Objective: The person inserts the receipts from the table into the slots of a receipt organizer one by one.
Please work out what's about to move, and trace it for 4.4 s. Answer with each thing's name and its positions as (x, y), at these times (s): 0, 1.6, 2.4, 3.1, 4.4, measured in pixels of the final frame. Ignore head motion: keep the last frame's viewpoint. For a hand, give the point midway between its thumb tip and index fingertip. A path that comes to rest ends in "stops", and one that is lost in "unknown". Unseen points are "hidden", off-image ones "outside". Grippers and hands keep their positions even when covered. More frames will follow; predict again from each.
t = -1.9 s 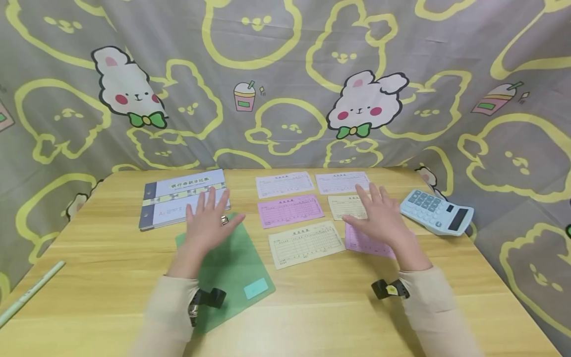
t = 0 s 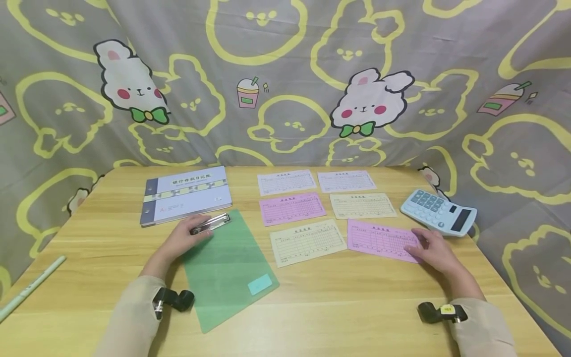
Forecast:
pink receipt: (384, 240) (384, 242) (391, 241) (396, 217) (274, 224)
right hand: (411, 240) (411, 242) (418, 239) (427, 215) (295, 214)

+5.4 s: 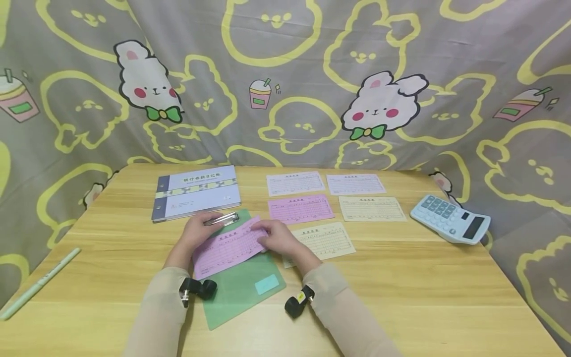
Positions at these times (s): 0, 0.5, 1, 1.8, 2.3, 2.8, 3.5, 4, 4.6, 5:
pink receipt: (230, 248) (227, 248) (225, 247) (225, 248) (223, 246) (224, 246) (222, 243) (221, 238) stops
right hand: (254, 236) (249, 239) (248, 237) (247, 245) (244, 242) (243, 245) (245, 241) (244, 237) stops

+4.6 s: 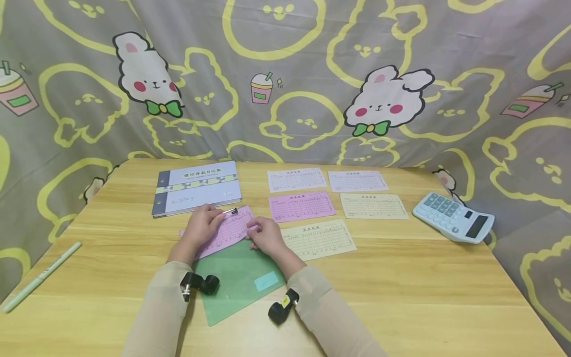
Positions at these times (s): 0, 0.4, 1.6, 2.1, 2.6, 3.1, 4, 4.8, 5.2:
right hand: (246, 231) (246, 231) (262, 220) (313, 219) (340, 219) (345, 228) (339, 233) (338, 228) (341, 235)

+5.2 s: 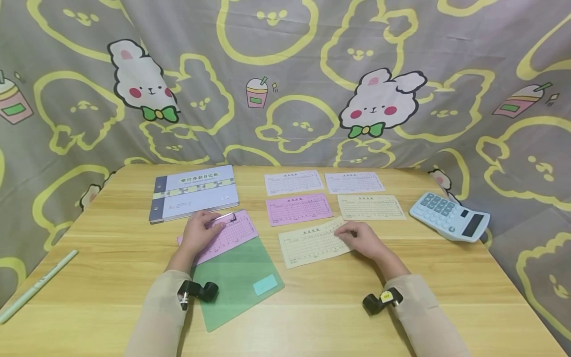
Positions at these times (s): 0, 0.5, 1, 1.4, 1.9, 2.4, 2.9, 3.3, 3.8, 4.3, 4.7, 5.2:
yellow receipt: (316, 243) (320, 240) (319, 236) (316, 231) (291, 247) (260, 235) (248, 241) (243, 242) (233, 246) (227, 246) stops
right hand: (339, 236) (343, 239) (343, 238) (340, 228) (319, 222) (292, 221) (277, 229) (272, 232) (259, 236) (251, 241) (251, 242) (250, 246)

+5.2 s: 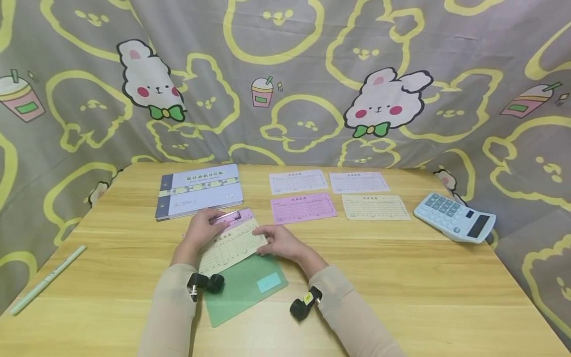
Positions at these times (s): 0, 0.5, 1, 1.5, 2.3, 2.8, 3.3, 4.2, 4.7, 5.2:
yellow receipt: (232, 247) (231, 247) (231, 247) (229, 244) (226, 236) stops
right hand: (254, 244) (255, 244) (252, 245) (253, 240) (252, 235) (251, 233) (250, 231) (300, 211) (366, 194) (398, 198)

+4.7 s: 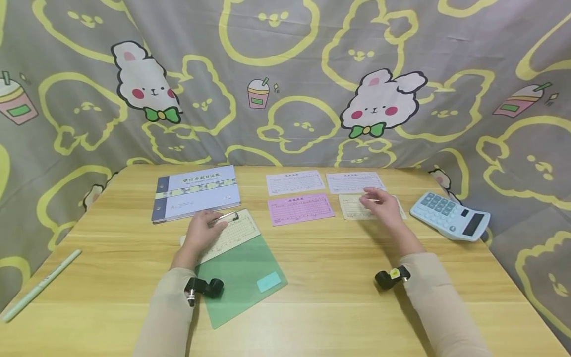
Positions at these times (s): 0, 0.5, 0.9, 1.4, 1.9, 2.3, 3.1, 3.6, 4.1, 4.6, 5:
right hand: (363, 194) (395, 198) (399, 204) (400, 208) (395, 213) (392, 216) (394, 216) (388, 216) (388, 214) (394, 213) (395, 212)

